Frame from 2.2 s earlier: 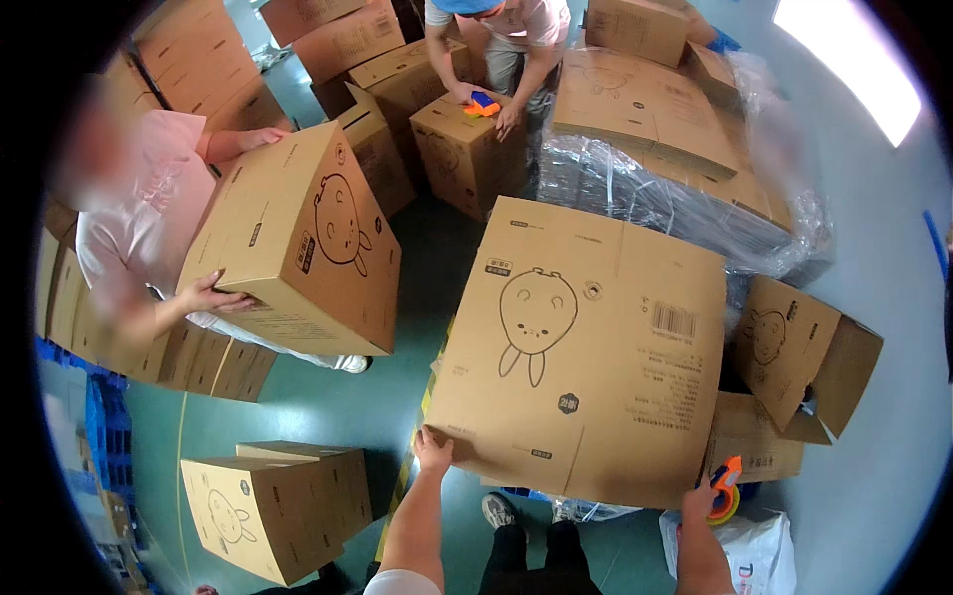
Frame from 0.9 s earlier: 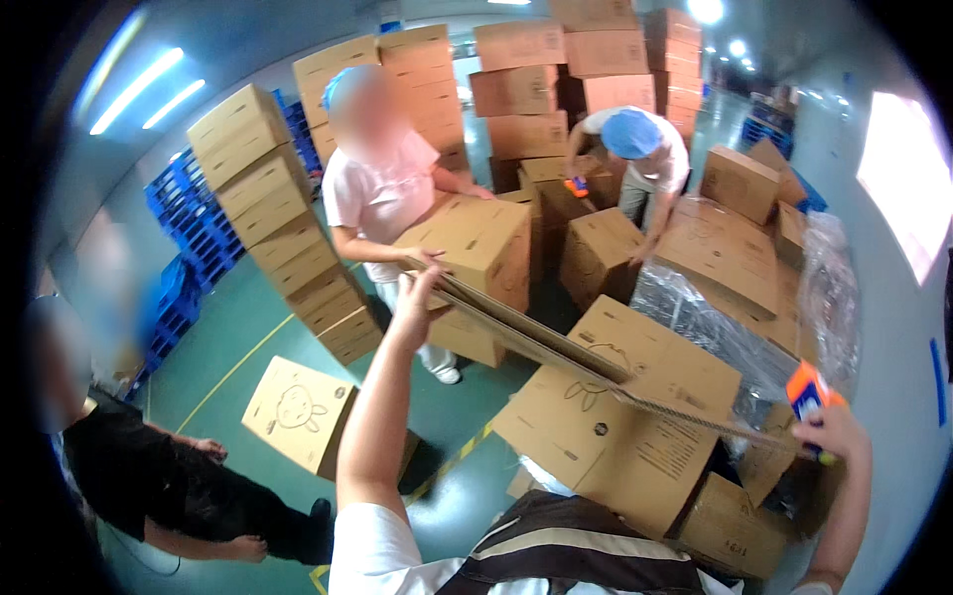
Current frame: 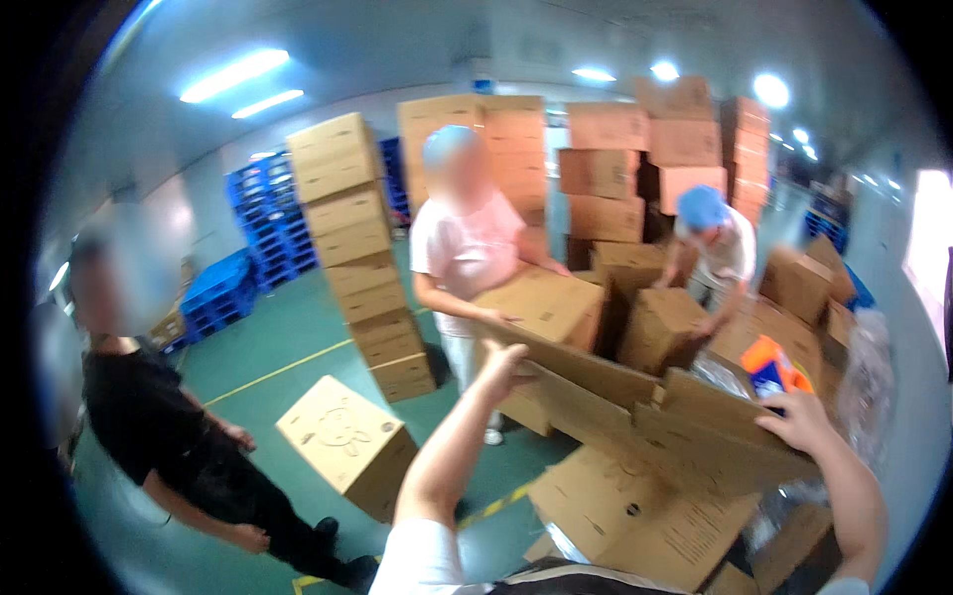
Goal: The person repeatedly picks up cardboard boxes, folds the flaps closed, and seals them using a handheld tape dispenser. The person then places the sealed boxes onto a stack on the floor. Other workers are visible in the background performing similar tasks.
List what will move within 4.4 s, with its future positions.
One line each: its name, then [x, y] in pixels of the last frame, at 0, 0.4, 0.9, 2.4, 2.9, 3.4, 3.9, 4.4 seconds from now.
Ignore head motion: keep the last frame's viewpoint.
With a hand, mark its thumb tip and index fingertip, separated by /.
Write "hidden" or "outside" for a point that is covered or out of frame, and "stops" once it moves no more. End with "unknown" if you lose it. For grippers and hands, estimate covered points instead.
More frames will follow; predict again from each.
orange and blue tape dispenser: [774, 372] [818, 364] [772, 390] hidden hidden hidden [732, 447] [713, 472]
cardboard box with rabbit print: [655, 416] [678, 431] [684, 448] [654, 388] [632, 420] [643, 467] [677, 487] [681, 479]
left hand: [525, 345]/[504, 328] [576, 324]/[580, 318] [648, 465]/[665, 414] [615, 420]/[579, 387] [620, 424]/[609, 407] [654, 438]/[633, 405] [642, 441]/[613, 420] [658, 436]/[655, 430]
right hand: [763, 425]/[766, 406] [805, 405]/[796, 382] [736, 426]/[744, 399] unknown

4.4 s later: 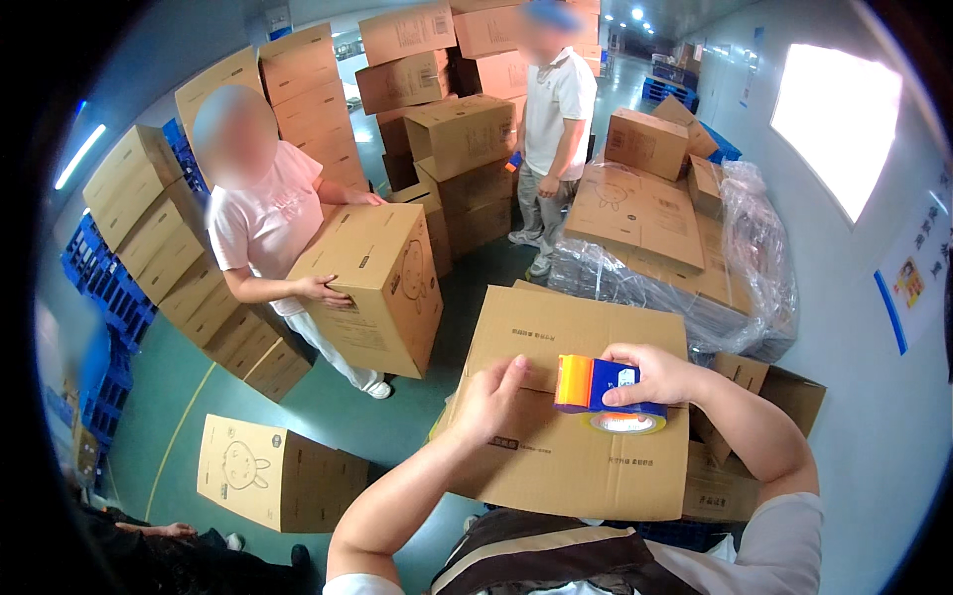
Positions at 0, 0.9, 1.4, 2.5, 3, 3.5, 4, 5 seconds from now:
orange and blue tape dispenser: [608, 393] [611, 390] [615, 390] [633, 370] [627, 387] [630, 384] [633, 378] [617, 387]
left hand: [525, 366]/[521, 357] [405, 338]/[409, 345] [448, 311]/[455, 322] [476, 289]/[493, 318] [427, 303]/[421, 310] [476, 307]/[476, 313] [475, 310]/[473, 314] [473, 359]/[467, 364]
right hand: [605, 402]/[600, 377] [597, 393]/[605, 379] [607, 396]/[608, 375] [645, 372]/[630, 353] [623, 391]/[624, 375] [629, 389]/[625, 369] [628, 386]/[630, 366] [604, 394]/[622, 380]

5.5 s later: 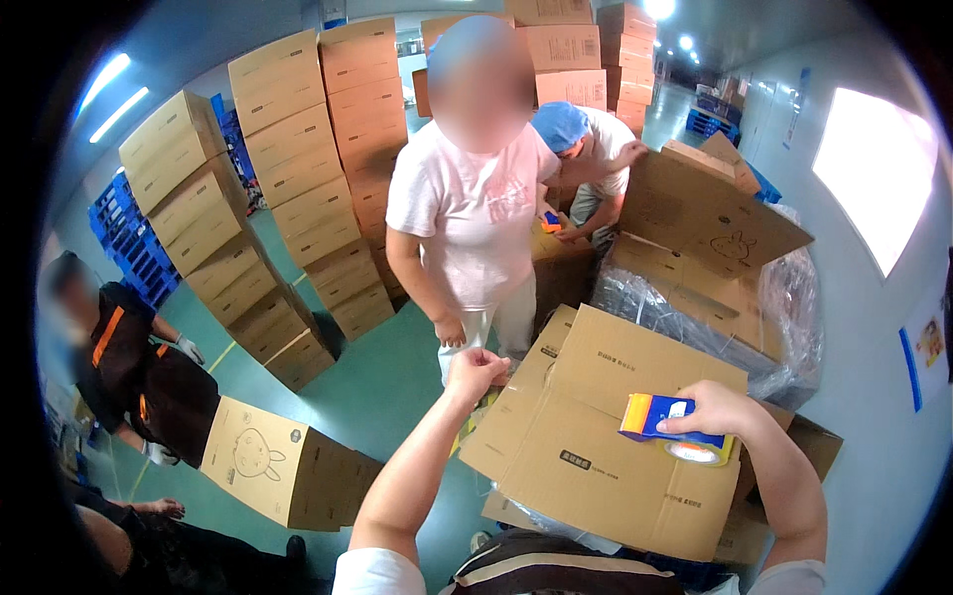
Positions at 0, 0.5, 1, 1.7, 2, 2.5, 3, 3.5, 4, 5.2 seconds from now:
orange and blue tape dispenser: [675, 427] [674, 426] [672, 427] [763, 484] [770, 487] [758, 483] [737, 414] [745, 438] [497, 442] [362, 438]
cardboard box with rabbit print: [622, 431] [619, 435] [640, 437] [626, 440] [618, 438] [607, 435] [623, 436] [612, 454] [316, 507] [221, 417]
left hand: [509, 357]/[499, 365] [529, 388]/[518, 380] [590, 448]/[580, 364] [561, 449]/[565, 360] [557, 451]/[563, 359] [551, 447]/[561, 356] [540, 403]/[534, 361] [566, 409]/[551, 401] [263, 563]/[228, 523] [310, 549]/[288, 547]
right hand: [663, 430]/[673, 417] [657, 428]/[671, 415] [646, 427]/[652, 402] [757, 493]/[761, 475] [764, 492]/[764, 475] [714, 495]/[720, 484] [726, 429]/[749, 415] [727, 469]/[719, 457] [473, 509]/[482, 468] [363, 422]/[358, 415]

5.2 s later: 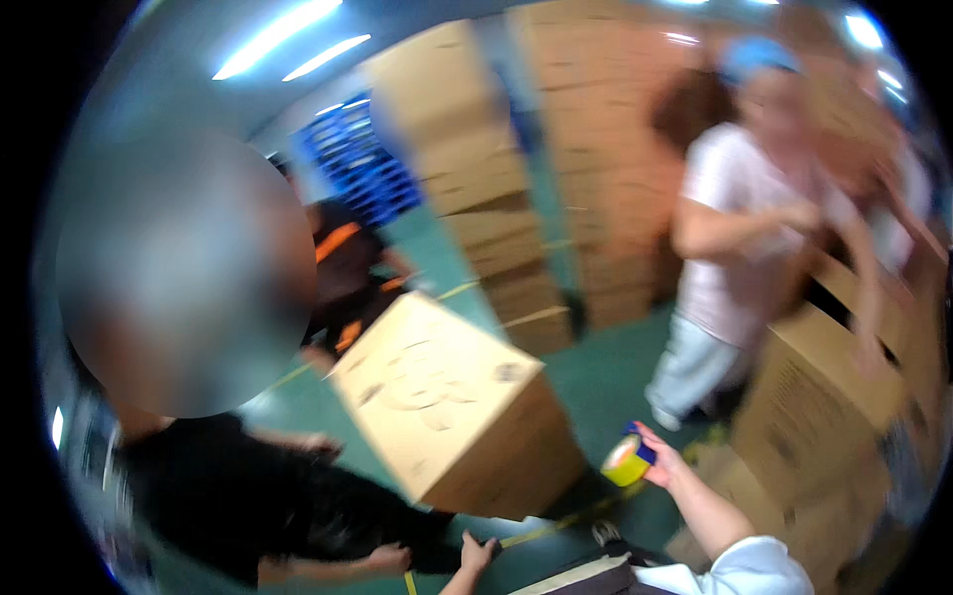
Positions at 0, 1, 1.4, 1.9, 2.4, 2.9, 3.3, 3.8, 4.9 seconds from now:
orange and blue tape dispenser: [630, 457] outside [761, 584] [772, 592] hidden hidden hidden hidden [917, 484]
cardboard box with rabbit print: hidden [790, 500] [790, 500] [792, 496] [832, 482] [903, 437] [864, 482] [879, 480] [858, 485]
left hand: [497, 542]/[469, 530] [679, 551]/[664, 539] [687, 537]/[679, 504] [685, 485]/[673, 475] [763, 436]/[758, 423] [901, 356]/[891, 336] [936, 427]/[921, 414] [926, 389]/[918, 346] [864, 480]/[851, 447]
right hand: [641, 442]/[633, 430] outside outside/[750, 584] outside/[755, 587] [850, 581]/[864, 572] unknown

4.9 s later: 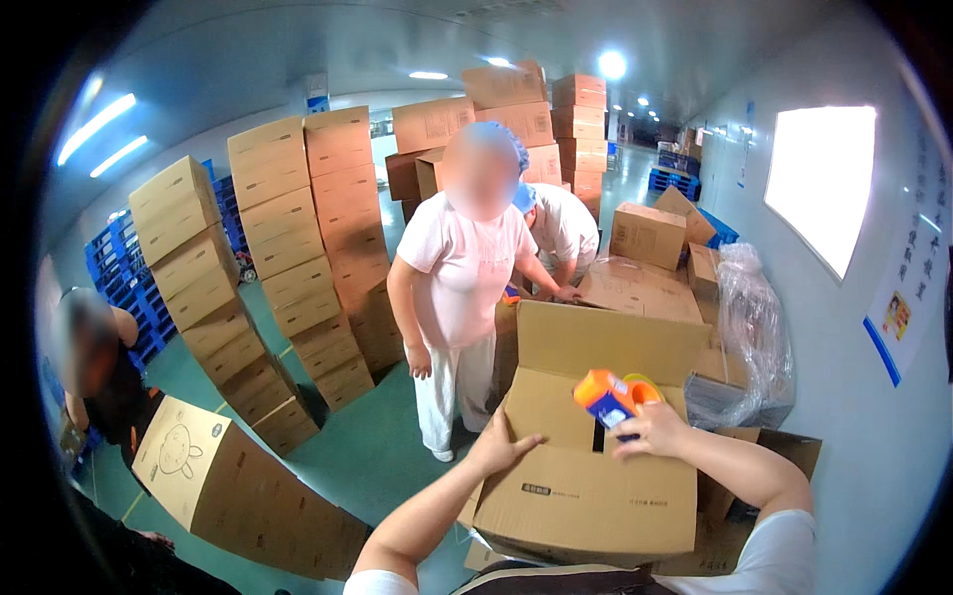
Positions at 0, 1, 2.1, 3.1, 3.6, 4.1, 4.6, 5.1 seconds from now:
orange and blue tape dispenser: [616, 402] [729, 464] [628, 451] [638, 455] [631, 456] [634, 462] [665, 474] [783, 502]
cardboard box with rabbit print: [593, 439] [595, 485] [603, 485] [618, 487] [622, 486] [631, 493] [614, 503] [599, 497]
left hand: [534, 427]/[512, 409] [538, 434]/[522, 410] [559, 432]/[550, 415] [485, 411]/[486, 419] [524, 440]/[514, 449] [515, 447]/[544, 453] [562, 493]/[551, 418] [552, 491]/[547, 415]
right hand: [620, 454]/[618, 430] [690, 464]/[704, 449] [637, 459]/[619, 435] [640, 464]/[626, 443] [626, 464]/[618, 448] [624, 469]/[619, 453] [654, 479]/[652, 465] [776, 509]/[768, 492]

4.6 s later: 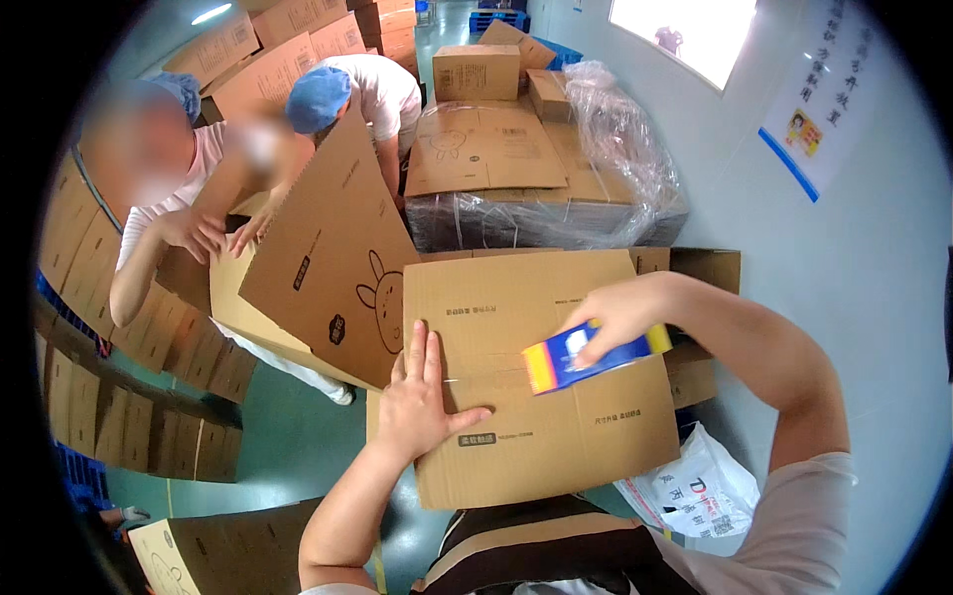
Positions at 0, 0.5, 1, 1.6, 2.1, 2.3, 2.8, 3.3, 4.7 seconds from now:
orange and blue tape dispenser: [593, 354] [730, 337] [663, 367] [660, 327] [496, 349] [356, 362] [79, 366] [144, 443] [550, 389]
cardboard box with rabbit print: [539, 379] [587, 359] [600, 351] [532, 395] outside hidden hidden hidden hidden
left hand: [482, 416]/[425, 335] [470, 418]/[418, 333] [459, 408]/[416, 329] [438, 362]/[422, 363] [286, 575]/[279, 543] unknown
right hand: [584, 370]/[571, 343] [726, 348]/[707, 327] [652, 352]/[647, 334] [638, 348]/[623, 343] unknown

